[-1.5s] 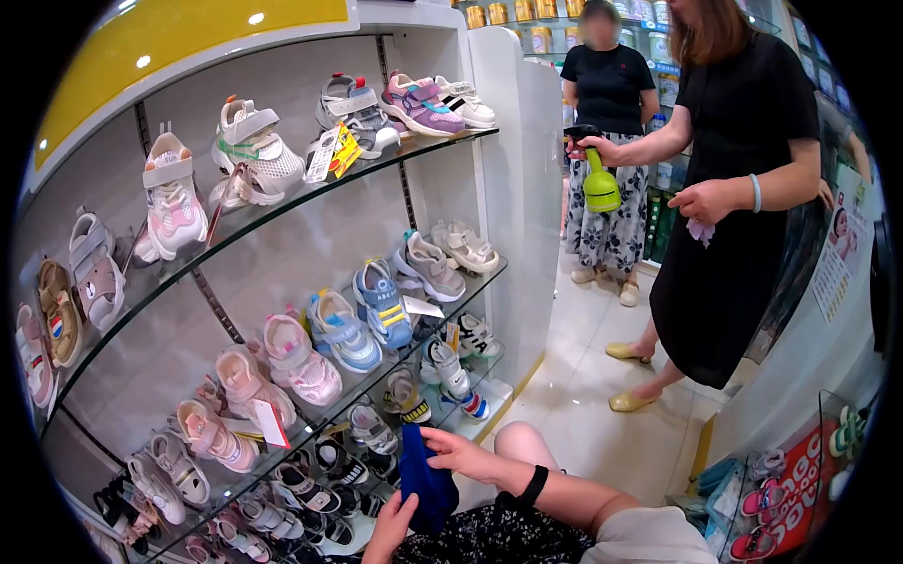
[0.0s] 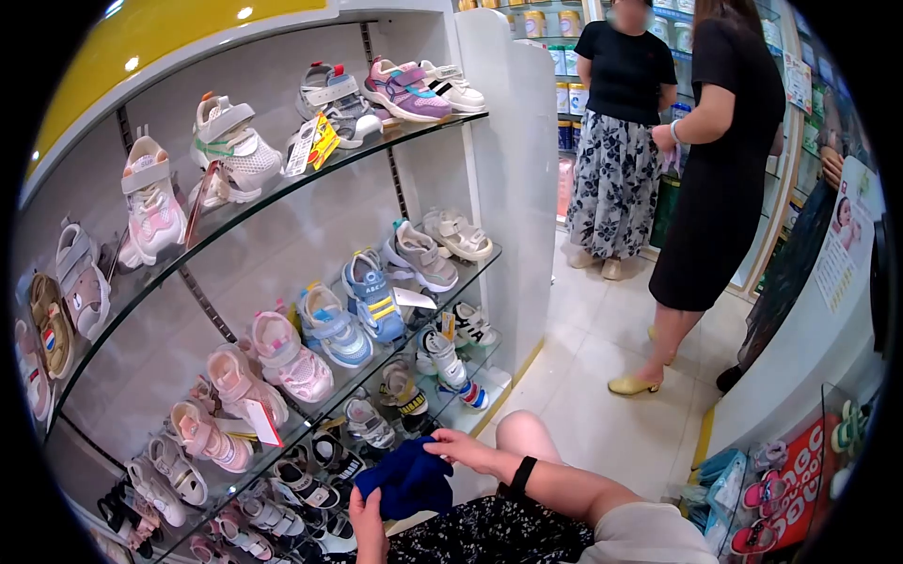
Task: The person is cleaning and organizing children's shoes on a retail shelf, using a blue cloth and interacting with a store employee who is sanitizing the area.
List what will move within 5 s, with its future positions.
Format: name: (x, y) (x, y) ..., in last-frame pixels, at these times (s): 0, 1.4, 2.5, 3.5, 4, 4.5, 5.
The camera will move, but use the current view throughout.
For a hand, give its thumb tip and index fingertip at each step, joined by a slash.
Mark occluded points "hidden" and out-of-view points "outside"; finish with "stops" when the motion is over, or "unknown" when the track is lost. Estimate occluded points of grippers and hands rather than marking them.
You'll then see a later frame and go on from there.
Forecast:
blue cloth: (406, 478) (419, 485) stops
left hand: (376, 491)/(373, 477) (416, 485)/(419, 469) stops
right hand: (427, 446)/(426, 448) (491, 392)/(485, 390) (484, 410)/(478, 410) stops

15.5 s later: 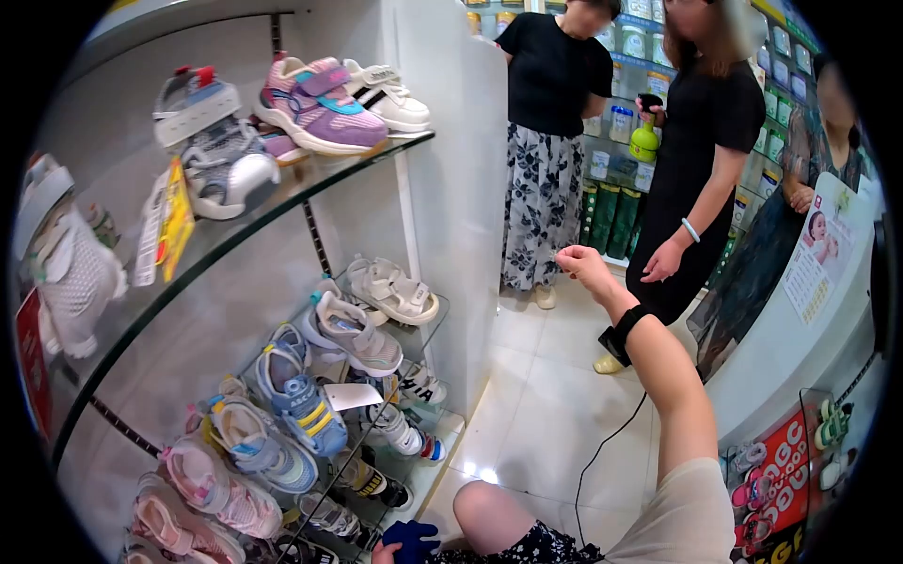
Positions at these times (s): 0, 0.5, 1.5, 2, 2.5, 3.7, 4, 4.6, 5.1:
blue cloth: (412, 540) (405, 540) (399, 542) (397, 545) (397, 548) (388, 517) (422, 495) (418, 520) (405, 516)
left hand: (399, 539)/(416, 532) (395, 545)/(411, 538) (391, 543)/(399, 543) (390, 544)/(398, 543) (389, 543)/(399, 542) (368, 542)/(371, 539) outside/(354, 563) outside outside
right hand: (557, 257)/(559, 262) (503, 234)/(507, 238) (482, 227)/(483, 226) (496, 235)/(491, 234) (431, 469)/(420, 469) (399, 493)/(407, 493) (422, 477)/(430, 485) (409, 491)/(422, 494) (400, 500)/(414, 502)

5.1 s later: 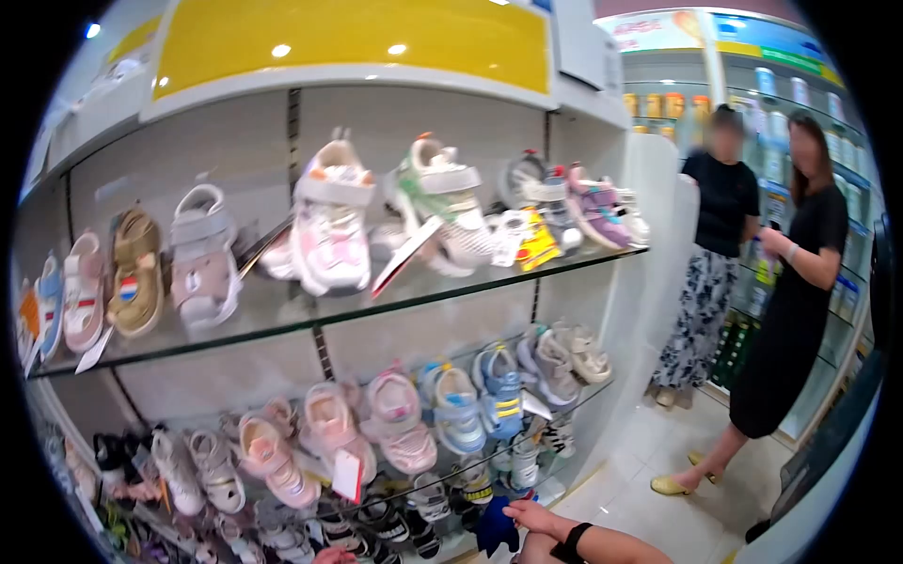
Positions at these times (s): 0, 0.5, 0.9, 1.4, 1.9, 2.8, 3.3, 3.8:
blue cloth: (495, 526) (489, 526) (487, 526) outside (461, 555) (447, 553) (448, 557) (459, 553)
left hand: (335, 546)/(345, 539) (318, 552)/(324, 549) (382, 556)/(388, 553) (451, 563)/(444, 550) outside/(423, 563) (430, 556)/(438, 549) (428, 559)/(433, 548) (418, 555)/(419, 549)
right hand: (502, 510)/(509, 518) (503, 513)/(508, 519) (501, 521)/(507, 522) (475, 552)/(472, 548) (484, 544)/(481, 543) (460, 555)/(457, 547) (464, 553)/(462, 545) (482, 533)/(480, 529)

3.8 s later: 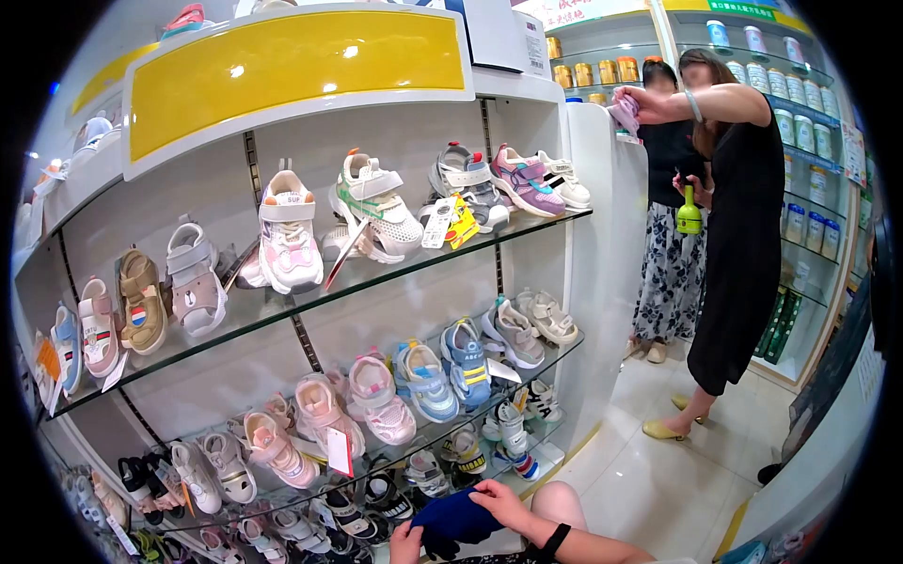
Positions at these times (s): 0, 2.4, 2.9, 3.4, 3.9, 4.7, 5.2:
blue cloth: (454, 519) hidden hidden (473, 505) (489, 506) (482, 525) (458, 510)

